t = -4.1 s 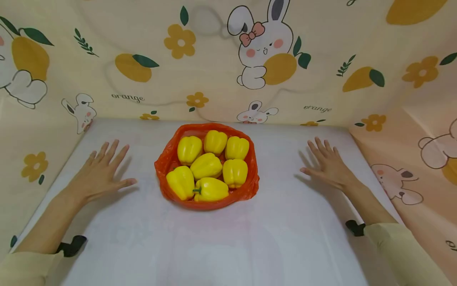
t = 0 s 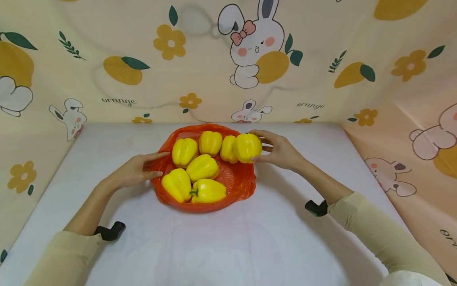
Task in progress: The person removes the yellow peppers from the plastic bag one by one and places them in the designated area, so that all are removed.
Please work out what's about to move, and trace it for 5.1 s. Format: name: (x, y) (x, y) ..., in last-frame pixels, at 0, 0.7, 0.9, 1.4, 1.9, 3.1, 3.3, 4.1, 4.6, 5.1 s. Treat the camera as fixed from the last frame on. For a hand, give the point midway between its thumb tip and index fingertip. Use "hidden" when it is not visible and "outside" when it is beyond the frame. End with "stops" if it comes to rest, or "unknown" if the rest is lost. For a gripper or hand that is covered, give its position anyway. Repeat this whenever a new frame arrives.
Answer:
yellow bell pepper: (248, 148) (257, 133) (259, 129) stops
right hand: (254, 146) (263, 129) (265, 127) (266, 124) (265, 123) (268, 120) (266, 122) (251, 135) (241, 143) (236, 147)

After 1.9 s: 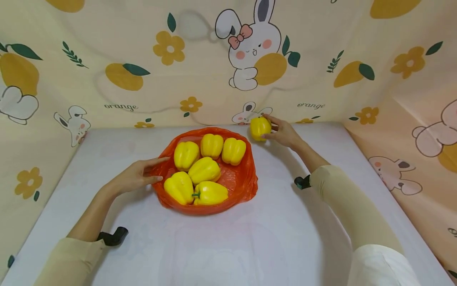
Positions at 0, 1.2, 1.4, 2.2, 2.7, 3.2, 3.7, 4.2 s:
right hand: (266, 124) (268, 121) (266, 123) (251, 136) (242, 144) (237, 148) stops

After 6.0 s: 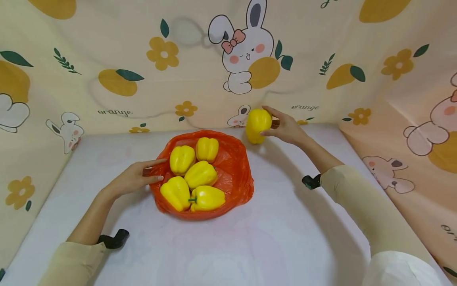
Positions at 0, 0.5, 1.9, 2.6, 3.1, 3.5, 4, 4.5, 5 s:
yellow bell pepper: (259, 122) (271, 118) (275, 131) stops
right hand: (266, 120) (278, 116) (282, 127) (282, 129) (282, 126) (276, 122) (258, 125) (244, 131) (230, 139)

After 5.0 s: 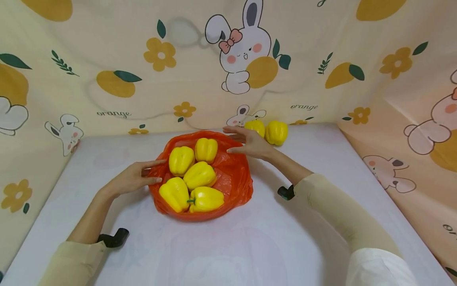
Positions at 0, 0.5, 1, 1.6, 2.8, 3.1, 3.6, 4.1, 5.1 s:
yellow bell pepper: (206, 150) (206, 150) (205, 149) (206, 149) (214, 142) (220, 139) (234, 133) (246, 130) (270, 119)
right hand: (229, 140) (220, 144) (212, 148) (210, 148) (219, 140) (225, 137) (240, 131) (252, 128) (278, 117)

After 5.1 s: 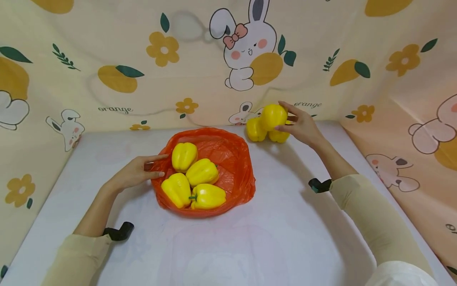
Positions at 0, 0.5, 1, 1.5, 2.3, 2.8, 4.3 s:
yellow bell pepper: (273, 117) (288, 115) (298, 118) (302, 124) (298, 129) stops
right hand: (281, 114) (295, 113) (306, 115) (309, 121) (305, 125) (306, 125) (267, 141)

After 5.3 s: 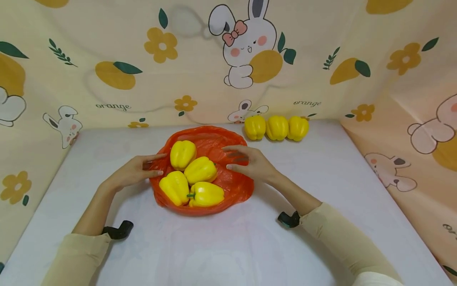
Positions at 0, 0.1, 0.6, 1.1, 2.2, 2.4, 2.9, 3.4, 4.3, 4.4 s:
yellow bell pepper: (200, 170) (200, 170) (200, 170) (200, 170) (203, 169) (207, 162) (225, 149) (244, 142) (263, 146) (264, 147)
right hand: (229, 158) (226, 160) (214, 165) (206, 164) (203, 167) (208, 161) (226, 146) (245, 138) (265, 142) (266, 143)

